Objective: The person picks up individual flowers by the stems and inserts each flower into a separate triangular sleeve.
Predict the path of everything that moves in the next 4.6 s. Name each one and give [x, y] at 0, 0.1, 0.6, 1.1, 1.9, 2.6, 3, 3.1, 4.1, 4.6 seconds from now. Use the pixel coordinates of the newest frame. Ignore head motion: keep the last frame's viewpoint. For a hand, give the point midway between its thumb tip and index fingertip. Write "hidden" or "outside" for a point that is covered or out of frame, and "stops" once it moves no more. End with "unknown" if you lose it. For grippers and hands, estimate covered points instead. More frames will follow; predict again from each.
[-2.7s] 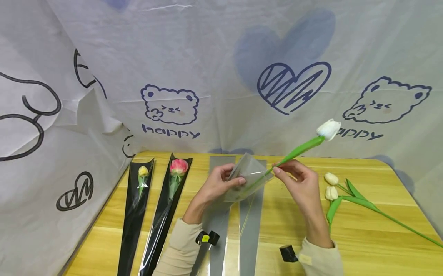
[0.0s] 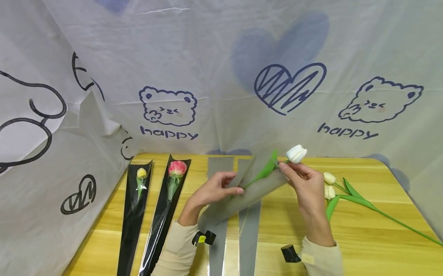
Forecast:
white tulip: [254, 181] [255, 180] [248, 183] [241, 176] [242, 180] [230, 177] [201, 190] [196, 197] stops
cream tulip: [329, 217] [329, 217] [329, 217] [329, 217] [329, 217] [329, 217] [329, 217] [329, 217] [340, 222] [336, 222]
gray translucent triangular sleeve: [230, 203] [231, 201] [231, 196] [226, 196] [234, 198] [223, 193] [199, 210] [195, 218] [191, 209] [191, 209]
gray translucent triangular sleeve: [218, 228] [218, 228] [218, 228] [218, 228] [218, 228] [218, 228] [218, 228] [218, 228] [233, 221] [231, 217]
left hand: [238, 186] [240, 184] [242, 183] [236, 173] [237, 168] [220, 162] [193, 174] [188, 180] [226, 196] [222, 179]
right hand: [276, 164] [278, 163] [272, 170] [275, 163] [261, 162] [265, 158] [318, 164] [333, 172] [323, 225] [323, 222]

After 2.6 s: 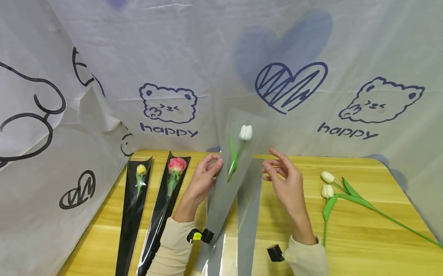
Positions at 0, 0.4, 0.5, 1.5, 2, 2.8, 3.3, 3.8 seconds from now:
white tulip: [230, 176] [201, 188] [197, 196] stops
cream tulip: [325, 220] [325, 220] [325, 220] [337, 222] [333, 221] [319, 182] [320, 163] [321, 163]
gray translucent triangular sleeve: [224, 193] [200, 209] [196, 217] [192, 209] stops
gray translucent triangular sleeve: [217, 241] [217, 241] [217, 241] [237, 222] [233, 217] [224, 208] [231, 211] [237, 210]
left hand: [220, 160] [192, 172] [188, 178] [225, 194] [221, 177] [222, 172] [225, 177] [226, 172]
right hand: [265, 156] [317, 164] [332, 172] [321, 224] [321, 221] [305, 181] [303, 165] [305, 163]

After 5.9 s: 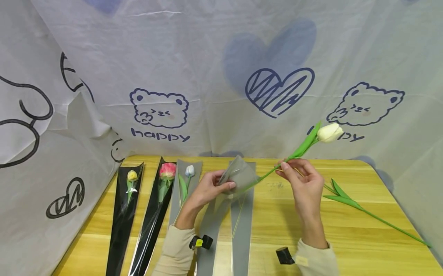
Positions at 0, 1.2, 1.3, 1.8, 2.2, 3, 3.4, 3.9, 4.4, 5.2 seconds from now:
cream tulip: [287, 160] [263, 176] [262, 177] [273, 169] [265, 176] [264, 178] [254, 185] [257, 184] [257, 184] [246, 166]
gray translucent triangular sleeve: [217, 211] [217, 210] [218, 209] [222, 206] [225, 205] [225, 204] [226, 206] [230, 208] [230, 204] [229, 192]
left hand: [233, 179] [240, 184] [241, 185] [241, 188] [243, 187] [241, 187] [242, 186] [243, 188] [241, 190] [236, 175]
right hand: [279, 163] [257, 175] [257, 176] [266, 171] [261, 177] [282, 162] [271, 168] [275, 166] [276, 169] [267, 167]

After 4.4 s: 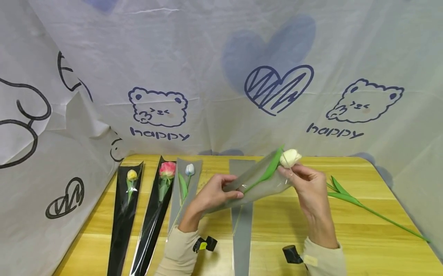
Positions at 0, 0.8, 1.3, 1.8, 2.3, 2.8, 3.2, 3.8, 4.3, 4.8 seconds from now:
cream tulip: [257, 182] [246, 165] [255, 169] [244, 166] [249, 164] [225, 169] [216, 187] stops
gray translucent triangular sleeve: [230, 202] [229, 190] [242, 192] [236, 193] [243, 195] [224, 202] [212, 216] [207, 210] stops
gray translucent triangular sleeve: [242, 216] [242, 216] [242, 216] [242, 216] [242, 216] [242, 216] [242, 216] [252, 226] [255, 220] [247, 218]
left hand: [241, 188] [236, 173] [236, 175] [231, 167] [241, 172] [224, 172] [213, 186] [243, 191] [248, 186] [244, 185]
right hand: [276, 167] [267, 165] [262, 163] [260, 161] [263, 158] [287, 155] [331, 160] [371, 189] [367, 204] [356, 207]

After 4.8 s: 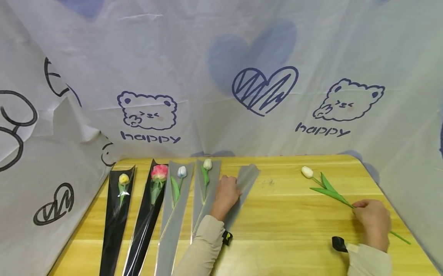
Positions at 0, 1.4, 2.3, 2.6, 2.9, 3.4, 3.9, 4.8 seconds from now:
cream tulip with two leaves: [347, 203] [313, 158] [327, 148] [306, 150] [289, 156] [273, 168] [274, 172] [275, 172]
left hand: [236, 185] [243, 177] [251, 182] [251, 181] [251, 180] [252, 179] [256, 183] [255, 185]
right hand: [345, 203] [307, 167] [313, 155] [294, 160] [282, 164] [270, 175] [271, 178] [286, 167]

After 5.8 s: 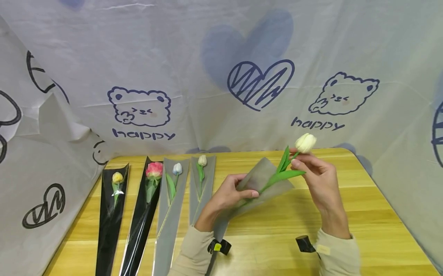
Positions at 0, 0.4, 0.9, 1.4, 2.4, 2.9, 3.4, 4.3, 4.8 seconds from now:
cream tulip with two leaves: [267, 185] [262, 191] [270, 190] [265, 195] [263, 194] [261, 189] [259, 185] [257, 169] [266, 173]
gray translucent triangular sleeve: [233, 211] [238, 210] [245, 206] [244, 206] [243, 205] [241, 201] [240, 198] [244, 193] [269, 197]
left hand: [254, 186] [256, 185] [253, 193] [255, 194] [255, 192] [252, 185] [251, 180] [249, 173] [242, 169]
right hand: [288, 161] [277, 166] [292, 160] [291, 169] [292, 167] [303, 156] [291, 164] [265, 169] [270, 164]

